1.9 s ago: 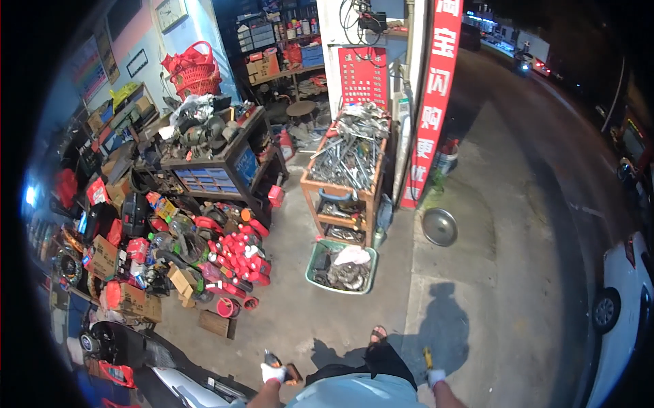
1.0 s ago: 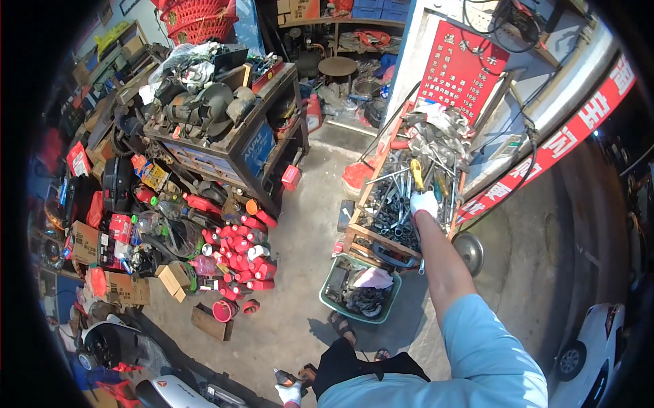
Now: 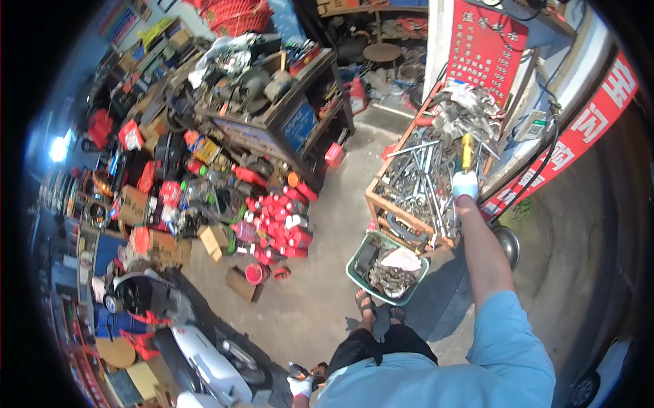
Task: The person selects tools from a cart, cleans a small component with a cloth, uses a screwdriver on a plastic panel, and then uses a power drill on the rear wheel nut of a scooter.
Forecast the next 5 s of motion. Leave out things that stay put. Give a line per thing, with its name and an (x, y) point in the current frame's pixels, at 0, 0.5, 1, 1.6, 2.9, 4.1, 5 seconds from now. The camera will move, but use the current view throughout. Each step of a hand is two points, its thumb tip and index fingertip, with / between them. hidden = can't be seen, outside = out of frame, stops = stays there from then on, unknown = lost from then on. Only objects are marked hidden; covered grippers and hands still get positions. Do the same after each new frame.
orange and black cordless impact drill: (307, 373) (317, 403) (287, 388) (266, 342) (268, 339) hidden hidden
yellow-handled screwdriver: (467, 156) (405, 268) (333, 330) (306, 327) (301, 331) hidden hidden
metal T-handle socket wrench: (458, 199) (394, 252) (334, 337) (300, 327) (308, 315) stops
left hand: (313, 378)/(293, 377) (328, 403)/(316, 404) (291, 390)/(282, 392) (269, 344)/(263, 348) (265, 341)/(258, 339) (299, 310)/(296, 305) (394, 270)/(401, 261)
right hand: (460, 171)/(463, 175) (393, 279)/(393, 278) (357, 337)/(364, 337) (326, 325)/(328, 324) (303, 284)/(304, 282) (424, 234)/(428, 229) (388, 280)/(394, 272)

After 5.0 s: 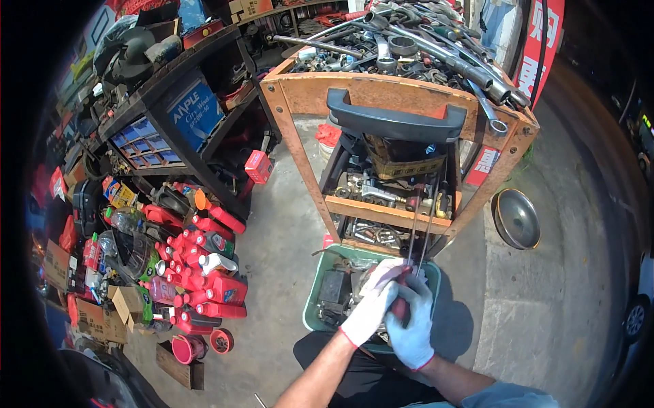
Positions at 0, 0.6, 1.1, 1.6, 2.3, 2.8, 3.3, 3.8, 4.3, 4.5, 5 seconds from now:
long red-handled screwdriver: (407, 271) (400, 277) (396, 285) (386, 291) (381, 297) (374, 301) (361, 298) (360, 299) (358, 299) (358, 304) (340, 320)
black screwdriver with yellow end cap: (418, 277) (419, 281) (432, 223) (436, 225) (442, 228) stops
screwdriver with worn dark maroon handle: hidden (415, 200) (415, 200) hidden hidden (421, 181) (395, 247) (385, 281) (419, 225) (418, 216) (413, 212)
left hand: (398, 288)/(404, 266) (401, 293)/(406, 284) (402, 306)/(398, 299) (391, 313)/(385, 301) (386, 319)/(381, 306) (378, 322)/(377, 311) (365, 319)/(363, 306) (364, 319)/(364, 309) (364, 320)/(355, 305) (365, 322)/(357, 309) (348, 336)/(343, 325)
right hand: (391, 312)/(400, 289) (405, 315)/(410, 289) (429, 243)/(428, 223) (423, 221)/(414, 204) (410, 201)/(418, 196) (418, 185)/(422, 183) (380, 270)/(384, 260) (372, 309)/(376, 301) (408, 240)/(413, 217) (422, 228)/(432, 202) (367, 295)/(359, 291)

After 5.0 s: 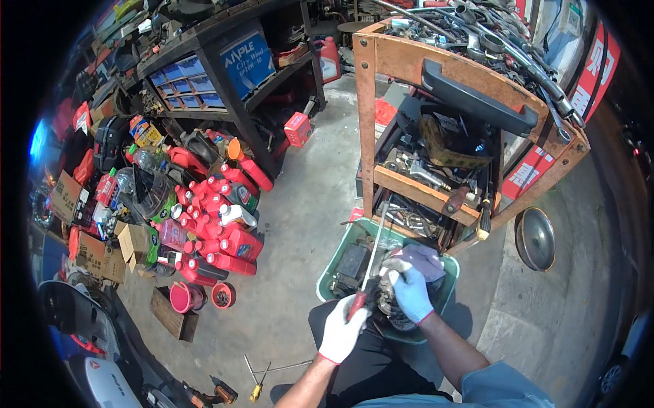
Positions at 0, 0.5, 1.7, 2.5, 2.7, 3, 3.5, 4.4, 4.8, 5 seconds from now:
long red-handled screwdriver: (362, 293) (259, 339) (292, 370) (295, 373) (294, 373) (297, 372) (300, 376) (303, 372) (303, 376) (302, 378)
left hand: (366, 311)/(362, 299) (264, 348)/(268, 348) (296, 378)/(297, 382) (299, 382)/(300, 386) (299, 382)/(300, 387) (302, 381)/(303, 385) (305, 383)/(306, 387) (308, 380)/(309, 383) (307, 384)/(308, 387) (307, 386)/(309, 389)
right hand: (393, 273)/(386, 267) (390, 278)/(386, 275) (430, 224)/(435, 225) (444, 210)/(441, 213) (439, 214)/(438, 218) (436, 220)/(440, 218) (427, 218)/(430, 217) (422, 235)/(426, 226) (407, 217)/(408, 211) (392, 211)/(392, 206)

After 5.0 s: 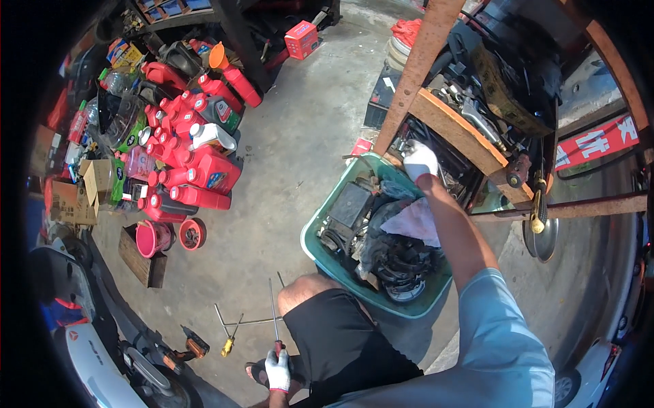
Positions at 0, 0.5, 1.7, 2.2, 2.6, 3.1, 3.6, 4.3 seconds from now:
long red-handled screwdriver: (278, 340) (280, 343) (283, 337) (282, 337) (279, 338) (279, 339) (265, 337) (239, 341)
left hand: (283, 350)/(285, 353) (284, 353)/(287, 357) (286, 345)/(287, 348) (286, 346)/(285, 347) (284, 348)/(283, 349) (283, 349)/(283, 350) (268, 349)/(271, 347) (241, 353)/(237, 345)
right hand: (408, 151)/(408, 145) (445, 160)/(448, 156) (444, 181)/(449, 172) (445, 180)/(448, 172) (464, 167)/(465, 166) (430, 174)/(426, 169) (461, 172)/(461, 162) (426, 184)/(422, 173)

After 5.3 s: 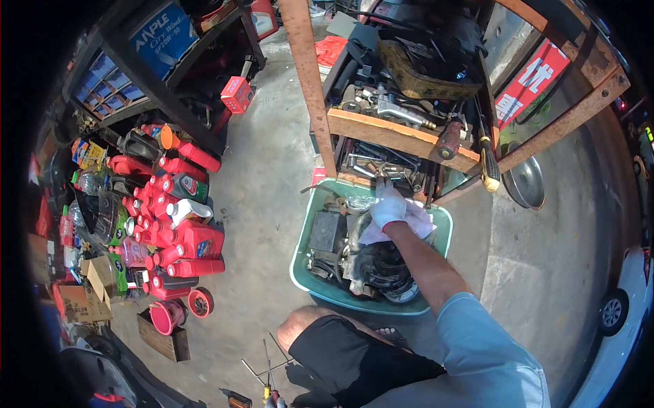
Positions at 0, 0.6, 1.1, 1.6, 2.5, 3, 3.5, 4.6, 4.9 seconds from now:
orange and black cordless impact drill: (237, 400) (237, 400) (237, 400) (237, 400) (237, 400) (237, 400) (223, 395) (202, 397) (202, 394)
long red-handled screwdriver: (274, 390) (261, 392) outside outside outside outside (275, 381) (206, 403) (196, 397)
chrome deep socket: hidden hidden hidden hidden outside outside (241, 396) (193, 404) (185, 395)
left hand: (281, 399)/(272, 393) (277, 397)/(271, 394) (283, 396)/(278, 395) (272, 395)/(268, 391) (251, 391)/(248, 379) outside outside outside (193, 406)/outside
right hand: (380, 200)/(382, 179) (417, 176)/(418, 173) (428, 162)/(428, 159) (386, 191)/(377, 184) (240, 355)/(243, 351) (257, 354)/(257, 353) (294, 338)/(290, 336) (221, 375)/(223, 369) (207, 372)/(207, 367)

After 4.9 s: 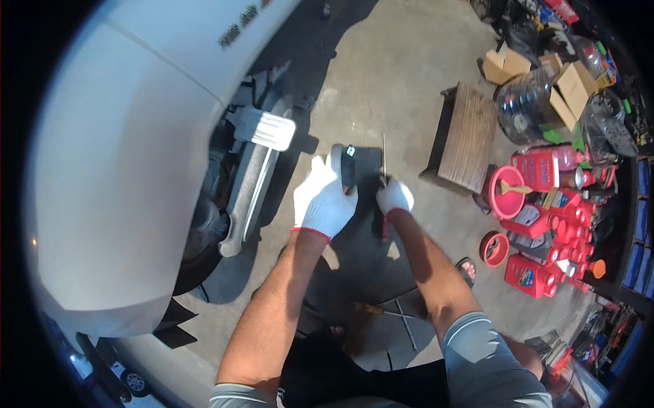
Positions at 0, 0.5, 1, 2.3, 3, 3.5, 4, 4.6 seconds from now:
orange and black cordless impact drill: (346, 171) (342, 169) (340, 171) (351, 171) (347, 169) (343, 171) (343, 168) (337, 204)
yellow-handled screwdriver: (375, 310) (375, 310) (380, 278) (366, 212) stops
metal T-handle socket wrench: (403, 317) (403, 317) (392, 298) (375, 255) stops
long red-handled screwdriver: (385, 215) (379, 190) stops
chrome deep socket: (383, 181) (344, 135) stops
low wooden stool: (465, 138) (465, 138) (465, 138) (457, 151) (418, 310) hidden hidden hidden
left hand: (352, 188)/(338, 150) (347, 184)/(335, 147) (345, 186)/(332, 148) (352, 185)/(337, 151) (350, 186)/(335, 151) (349, 187)/(334, 153) (348, 184)/(332, 150) (245, 311)/(235, 290)
right hand: (383, 188)/(386, 184) (411, 257)/(416, 248) (398, 307)/(400, 303) (482, 144)/(485, 145) (401, 333)/(399, 331) (383, 352)/(381, 352) (354, 323)/(354, 319) (353, 294)/(351, 289)

